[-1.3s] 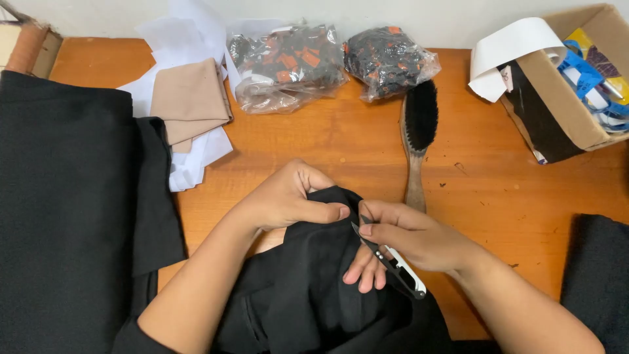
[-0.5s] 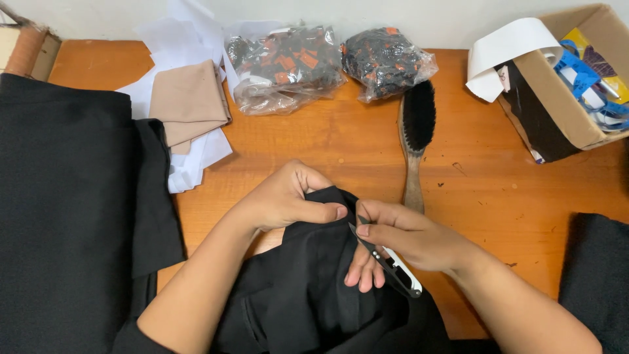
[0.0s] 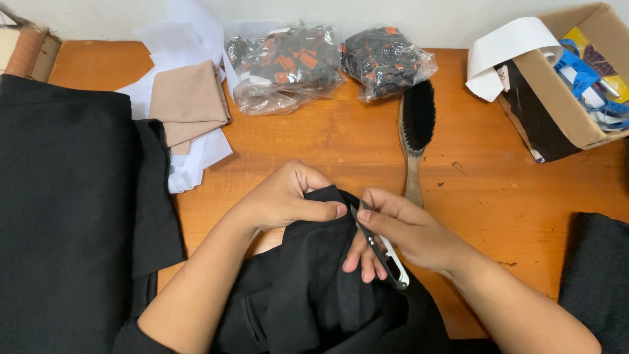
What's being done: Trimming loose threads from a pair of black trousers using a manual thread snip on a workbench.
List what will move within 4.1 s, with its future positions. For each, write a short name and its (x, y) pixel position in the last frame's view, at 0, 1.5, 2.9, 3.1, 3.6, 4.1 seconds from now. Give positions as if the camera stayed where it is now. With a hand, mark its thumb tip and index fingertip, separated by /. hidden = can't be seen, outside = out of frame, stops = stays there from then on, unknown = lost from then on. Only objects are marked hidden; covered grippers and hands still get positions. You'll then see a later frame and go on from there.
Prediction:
black and white thread snips: (381, 249) (391, 248) (388, 238) (396, 253) (400, 268) (397, 266)
left hand: (339, 213)/(336, 214) (342, 216)/(350, 211) (338, 221)/(339, 217) (333, 218)/(330, 218) (338, 220)/(332, 222) (340, 221)/(334, 226)
right hand: (358, 214)/(356, 232) (353, 229)/(341, 219) (367, 228)/(376, 239) (370, 222)/(375, 234) (361, 237)/(377, 256) (357, 234)/(374, 256)

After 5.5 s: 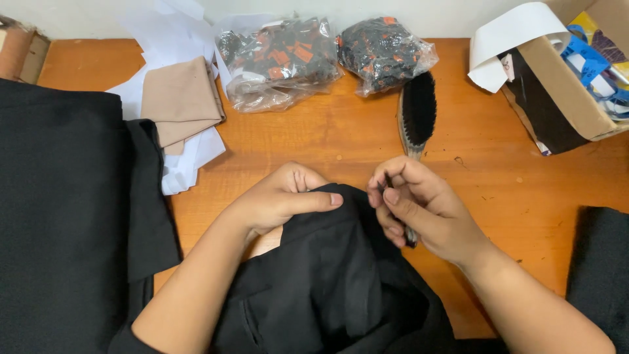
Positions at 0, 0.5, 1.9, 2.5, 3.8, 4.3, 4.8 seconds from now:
black and white thread snips: (400, 214) (388, 226) (394, 237) (403, 235) (378, 221) (364, 218) (363, 214)
left hand: (340, 205)/(335, 215) (347, 201)/(342, 209) (345, 207)/(343, 216) (335, 202)/(337, 208) (329, 241)/(321, 234) (339, 237)/(319, 235) (339, 238)/(316, 236)
right hand: (389, 192)/(372, 189) (358, 209)/(347, 212) (368, 212)/(367, 238) (359, 225)/(360, 230) (378, 229)/(351, 188) (358, 220)/(347, 199) (358, 213)/(346, 194)

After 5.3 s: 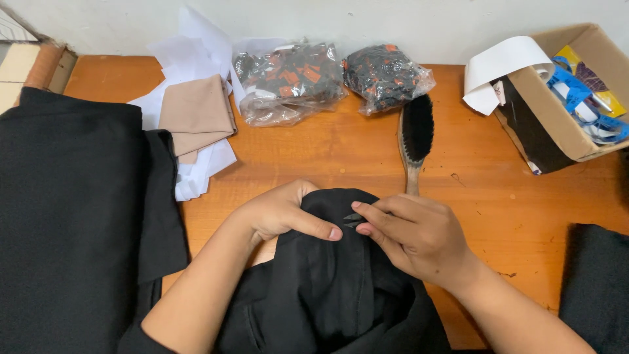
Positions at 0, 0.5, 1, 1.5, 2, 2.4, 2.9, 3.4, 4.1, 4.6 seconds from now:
black and white thread snips: (366, 221) (366, 225) (404, 213) (388, 234) (438, 192) (402, 239) (396, 232) (403, 231) (370, 247) (362, 240)
left hand: (347, 242)/(329, 236) (343, 243)/(328, 237) (340, 246)/(330, 237) (343, 241)/(331, 233) (338, 245)/(327, 237) (352, 207)/(342, 227) (343, 216)/(359, 200) (344, 251)/(359, 230) (339, 228)/(348, 221) (344, 226)/(348, 213)
right hand: (362, 218)/(352, 206) (364, 221)/(356, 213) (388, 202)/(366, 204) (362, 225)/(359, 229) (422, 180)/(417, 208) (355, 235)/(354, 216) (360, 218)/(351, 223) (372, 216)/(367, 226) (355, 257)/(359, 238) (351, 238)/(361, 242)

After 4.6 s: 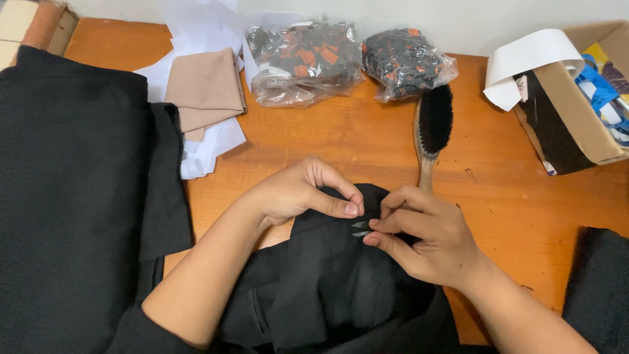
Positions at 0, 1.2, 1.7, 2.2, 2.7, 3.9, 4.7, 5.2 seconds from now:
black and white thread snips: (378, 231) (412, 212) (402, 241) (455, 192) (410, 248) (393, 220) (378, 220) (376, 219)
left hand: (358, 215)/(363, 202) (355, 177)/(359, 176) (355, 199)/(337, 217) (354, 232)/(350, 234) (365, 219)/(358, 223) (358, 223)/(356, 219) (359, 230)/(356, 219) (359, 228)/(354, 219)
right hand: (367, 228)/(377, 233) (396, 205)/(395, 204) (360, 234)/(357, 219) (451, 173)/(424, 191) (368, 213)/(363, 216) (379, 218)/(379, 203) (376, 218)/(371, 215) (377, 218)/(369, 216)

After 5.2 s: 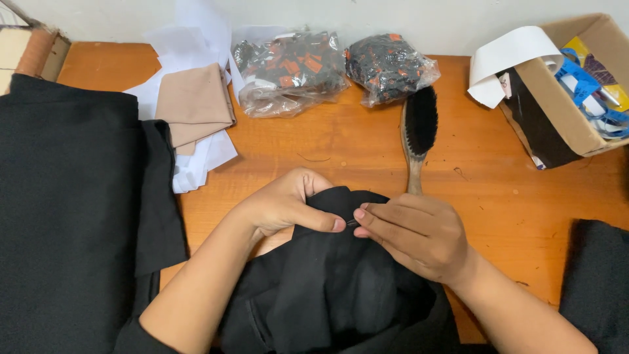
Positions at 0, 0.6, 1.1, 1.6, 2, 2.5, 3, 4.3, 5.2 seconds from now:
black and white thread snips: (358, 222) (368, 224) (387, 237) (382, 235) (402, 214) (371, 224) (363, 224) (358, 224) (355, 226)
left hand: (346, 232)/(340, 223) (345, 214)/(336, 222) (354, 215)/(348, 224) (363, 220)/(361, 225) (350, 247)/(354, 230) (346, 244)/(343, 229) stops
right hand: (359, 221)/(350, 219) (358, 224)/(356, 213) (353, 232)/(353, 220) (373, 213)/(364, 226) (404, 225)/(376, 192) (363, 226)/(356, 212) (360, 221)/(353, 214) (356, 220)/(346, 215) (356, 220)/(347, 218)

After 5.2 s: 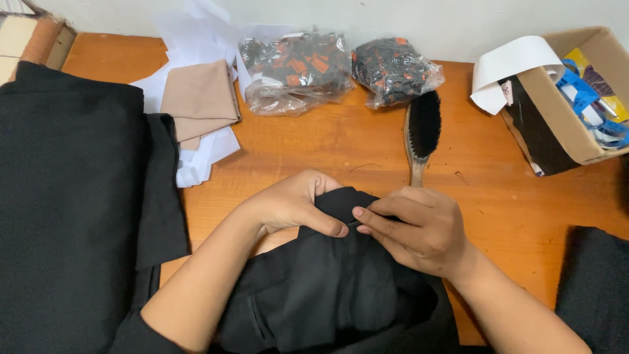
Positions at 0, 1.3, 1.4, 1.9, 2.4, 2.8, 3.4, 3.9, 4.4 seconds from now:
black trousers: (332, 283) (334, 283) (335, 282) (346, 279) (348, 280) (344, 277) (339, 279) stops
black and white thread snips: (362, 223) (410, 186) (409, 183) (422, 179) (425, 173) (466, 165) (394, 238) (410, 208) (403, 243)
left hand: (353, 238)/(349, 225) (345, 226)/(359, 220) (344, 222)/(357, 216) (334, 231)/(342, 222) (345, 233)/(339, 227) (346, 237)/(350, 221) (352, 198)/(358, 214) (348, 186)/(357, 203) (347, 189)/(360, 202)
right hand: (363, 218)/(353, 214) (389, 170)/(372, 179) (390, 169)/(372, 179) (388, 176)/(388, 184) (403, 158)/(395, 181) (476, 132)/(458, 150) (355, 227)/(352, 210) (383, 194)/(378, 203) (356, 243)/(377, 247)

